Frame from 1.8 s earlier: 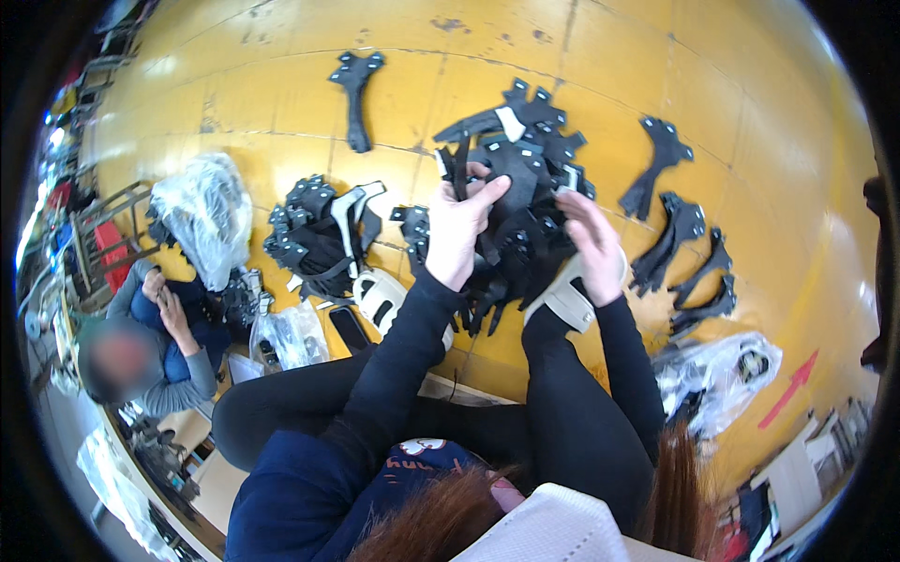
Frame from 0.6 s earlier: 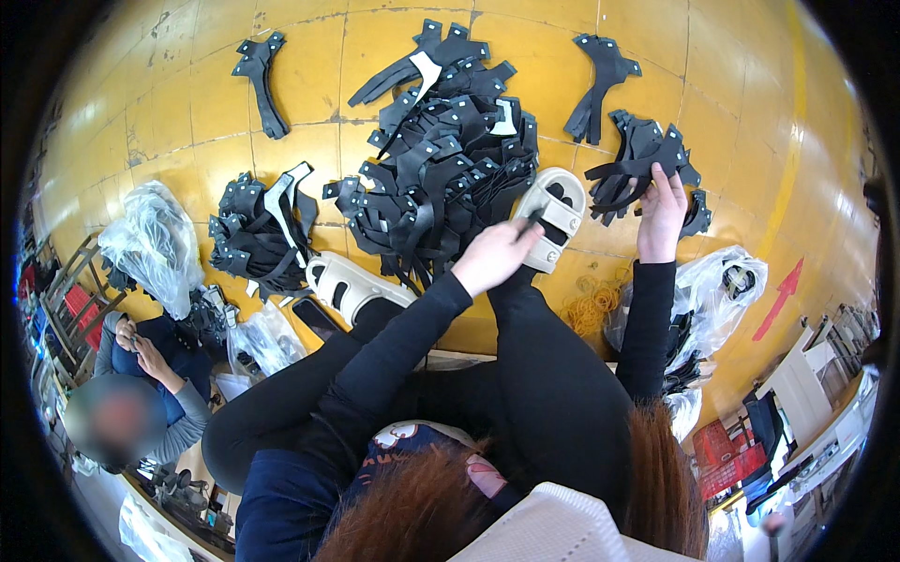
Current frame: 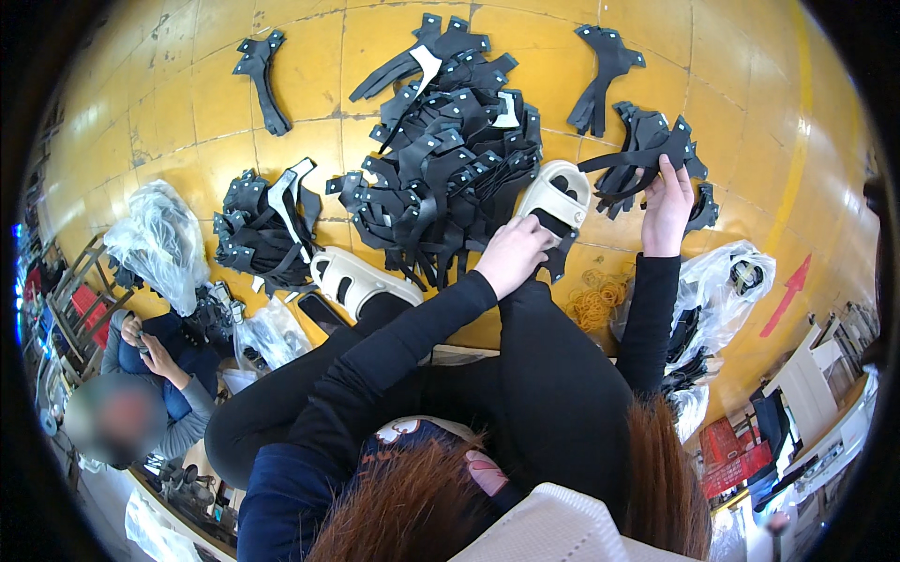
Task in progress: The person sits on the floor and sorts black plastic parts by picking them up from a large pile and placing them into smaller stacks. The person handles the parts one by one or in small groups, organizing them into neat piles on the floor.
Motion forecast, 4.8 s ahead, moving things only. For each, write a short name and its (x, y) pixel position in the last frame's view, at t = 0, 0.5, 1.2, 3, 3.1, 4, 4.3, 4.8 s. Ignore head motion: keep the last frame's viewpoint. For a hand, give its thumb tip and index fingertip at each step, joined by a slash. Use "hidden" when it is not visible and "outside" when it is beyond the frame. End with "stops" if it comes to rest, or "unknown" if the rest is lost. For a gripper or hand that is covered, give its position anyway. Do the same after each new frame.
black Y-shaped strap piece: (661, 153) (663, 151) (664, 155) (641, 166) (642, 162) (642, 150) hidden hidden
bunch of black strap pieces: hidden (441, 103) (420, 111) (450, 147) (454, 145) (505, 138) (605, 150) (649, 160)
left hand: (541, 255)/(545, 243) (429, 100)/(421, 86) (416, 145)/(415, 125) (478, 167)/(473, 186) (480, 167)/(474, 186) (497, 164)/(508, 153) (521, 181)/(525, 168) (398, 63)/(390, 49)
right hand: (668, 159)/(665, 153) (673, 159)/(671, 150) (674, 160)/(672, 150) (624, 181)/(631, 166) (617, 178)/(623, 164) (538, 163)/(521, 157) (609, 154)/(593, 151) (662, 165)/(659, 160)

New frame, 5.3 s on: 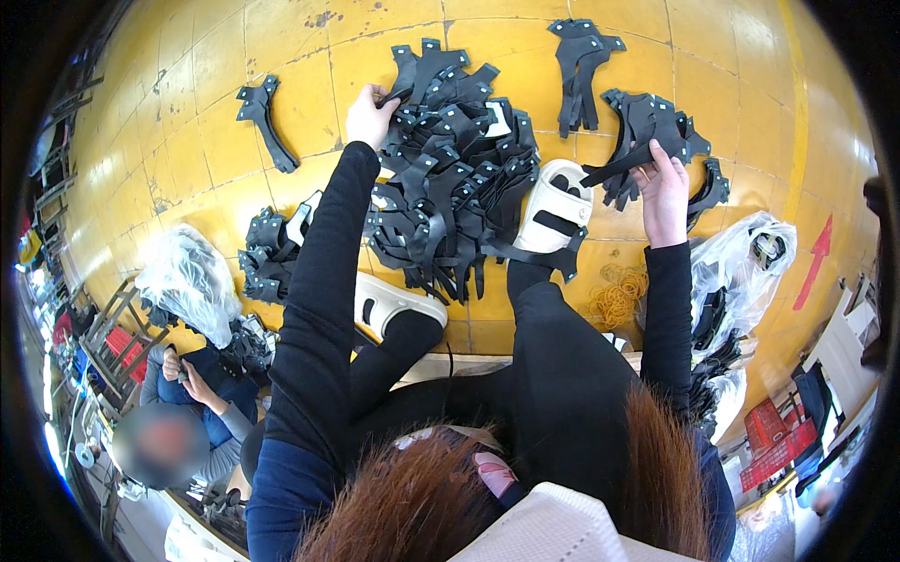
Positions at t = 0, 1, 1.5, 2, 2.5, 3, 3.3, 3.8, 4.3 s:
bunch of black strap pieces: (643, 148) (648, 149) (612, 151) (626, 147) stops
black Y-shaped strap piece: hidden hidden hidden hidden (453, 90) (451, 91) (447, 97) (435, 107) (418, 103)
left hand: (398, 101)/(383, 95) (434, 90)/(426, 91) (425, 88)/(412, 95) (427, 89)/(421, 92) (437, 96)/(432, 96) (437, 99)/(433, 94) (436, 109)/(427, 105) (444, 124)/(423, 108) (405, 122)/(394, 112)
right hand: (658, 147)/(654, 143) (659, 149)/(655, 145) (612, 151)/(609, 152) (629, 145)/(626, 145) (630, 149)/(627, 151) (633, 149)/(632, 151) (637, 148)/(636, 148) stops

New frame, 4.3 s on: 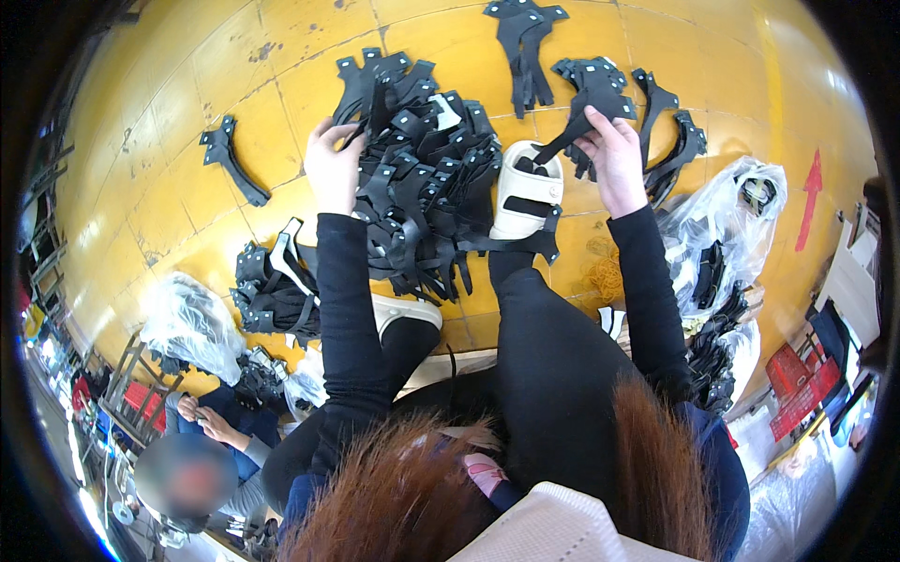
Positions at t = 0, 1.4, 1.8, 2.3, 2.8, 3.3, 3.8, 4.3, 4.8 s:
bunch of black strap pieces: (589, 112) (591, 110) (595, 109) (602, 107) (606, 106) (526, 102) (634, 91) (615, 90) (586, 98)
black Y-shaped strap piece: (368, 115) (454, 260) (517, 239) stops
left hand: (359, 136)/(348, 128) (430, 281)/(449, 268) (568, 250)/(572, 246) (378, 84)/(363, 79) (372, 104)/(364, 102) (480, 101)/(475, 84) (370, 97)/(366, 85) (343, 209)/(351, 202) (424, 127)/(412, 114)
right hand: (592, 110)/(590, 111) (597, 109)/(584, 101) (604, 106)/(596, 100) (613, 102)/(606, 95) (613, 102)/(605, 93) (513, 119)/(500, 100) (644, 85)/(633, 71) (622, 87)/(615, 71) (595, 95)/(579, 81)

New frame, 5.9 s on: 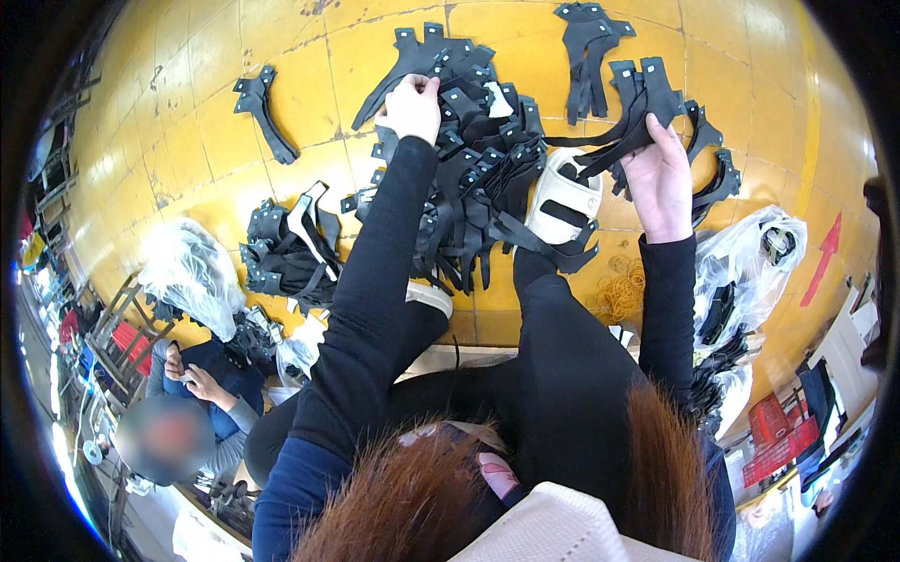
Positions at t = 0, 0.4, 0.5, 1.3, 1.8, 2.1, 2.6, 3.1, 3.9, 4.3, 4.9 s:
bunch of black strap pieces: (640, 119) (630, 115) (624, 113) (608, 131) (619, 127) (612, 127) (605, 128) (605, 129) (533, 151) (600, 149) (614, 140)
black Y-shaped strap piece: (437, 73) (410, 71) (403, 68) (589, 114) hidden hidden hidden hidden hidden hidden hidden
black Y-shaped strap piece: hidden hidden hidden hidden hidden (405, 143) (402, 146) (402, 144) (451, 141) hidden hidden
left hand: (436, 80)/(427, 86) (412, 80)/(404, 91) (395, 68)/(389, 82) (575, 147)/(573, 118) (413, 121)/(407, 108) (401, 135)/(396, 129) (410, 156)/(400, 135) (407, 157)/(398, 131) (443, 147)/(433, 129) (456, 143)/(450, 122) (426, 122)/(422, 117)
right hand: (656, 118)/(651, 103) (645, 113)/(633, 93) (641, 117)/(627, 95) (595, 145)/(563, 128) (631, 131)/(616, 118) (619, 130)/(605, 123) (612, 131)/(595, 125) (612, 132)/(596, 126) (539, 154)/(521, 141) (622, 135)/(601, 121) (631, 133)/(611, 121)

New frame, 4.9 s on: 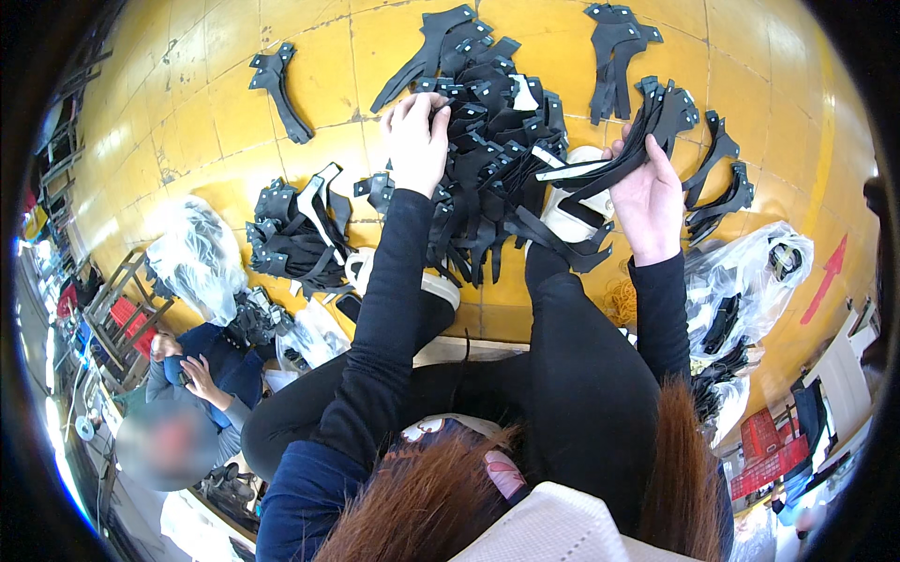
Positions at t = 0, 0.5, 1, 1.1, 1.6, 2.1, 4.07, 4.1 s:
bunch of black strap pieces: (637, 145) (620, 142) (648, 140) (659, 139) (654, 140) (651, 140) (730, 163) (731, 161)
black Y-shaped strap piece: (440, 101) (444, 58) hidden hidden hidden hidden hidden hidden
black Y-shaped strap piece: hidden hidden hidden hidden (417, 117) (422, 116) (428, 115) (454, 139)
left hand: (448, 111)/(444, 105) (428, 67)/(402, 53) (505, 109)/(500, 85) (442, 112)/(436, 99) (428, 112)/(414, 109) (431, 112)/(421, 110) (413, 126)/(416, 108) (440, 148)/(449, 127)
right hand: (654, 139)/(636, 125) (641, 132)/(623, 113) (668, 138)/(650, 118) (682, 137)/(664, 121) (678, 133)/(661, 117) (673, 134)/(656, 118) (766, 169)/(756, 140) (768, 170)/(757, 141)

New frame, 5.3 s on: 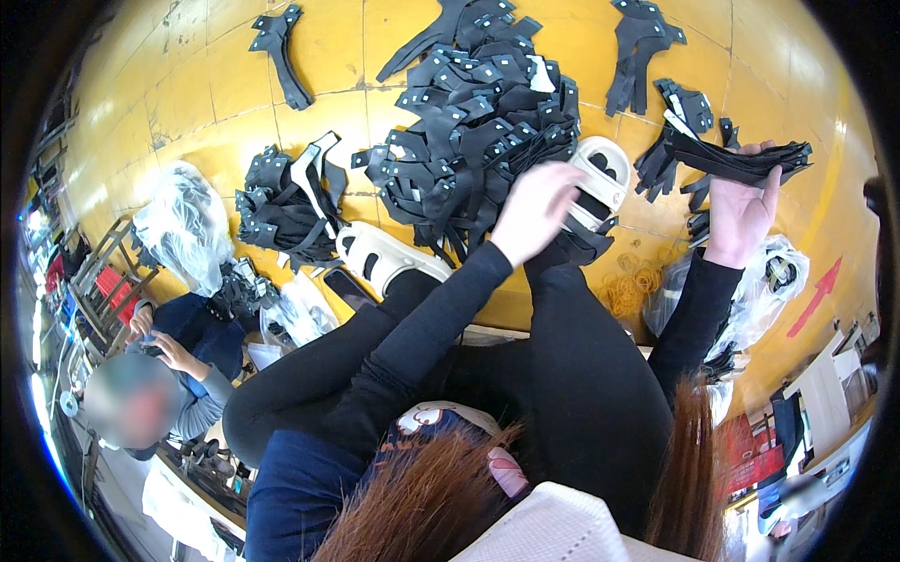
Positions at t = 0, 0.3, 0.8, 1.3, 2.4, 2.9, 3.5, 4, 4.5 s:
black Y-shaped strap piece: hidden (474, 144) (473, 145) (416, 145) (355, 166) (360, 169) (380, 169) (371, 177) (371, 177)
left hand: (571, 196)/(580, 179) (476, 158)/(464, 124) (476, 157)/(467, 130) (404, 127)/(398, 120) (338, 155)/(334, 146) (344, 161)/(348, 148) (405, 183)/(397, 172) (361, 185)/(352, 177) (382, 119)/(384, 115)

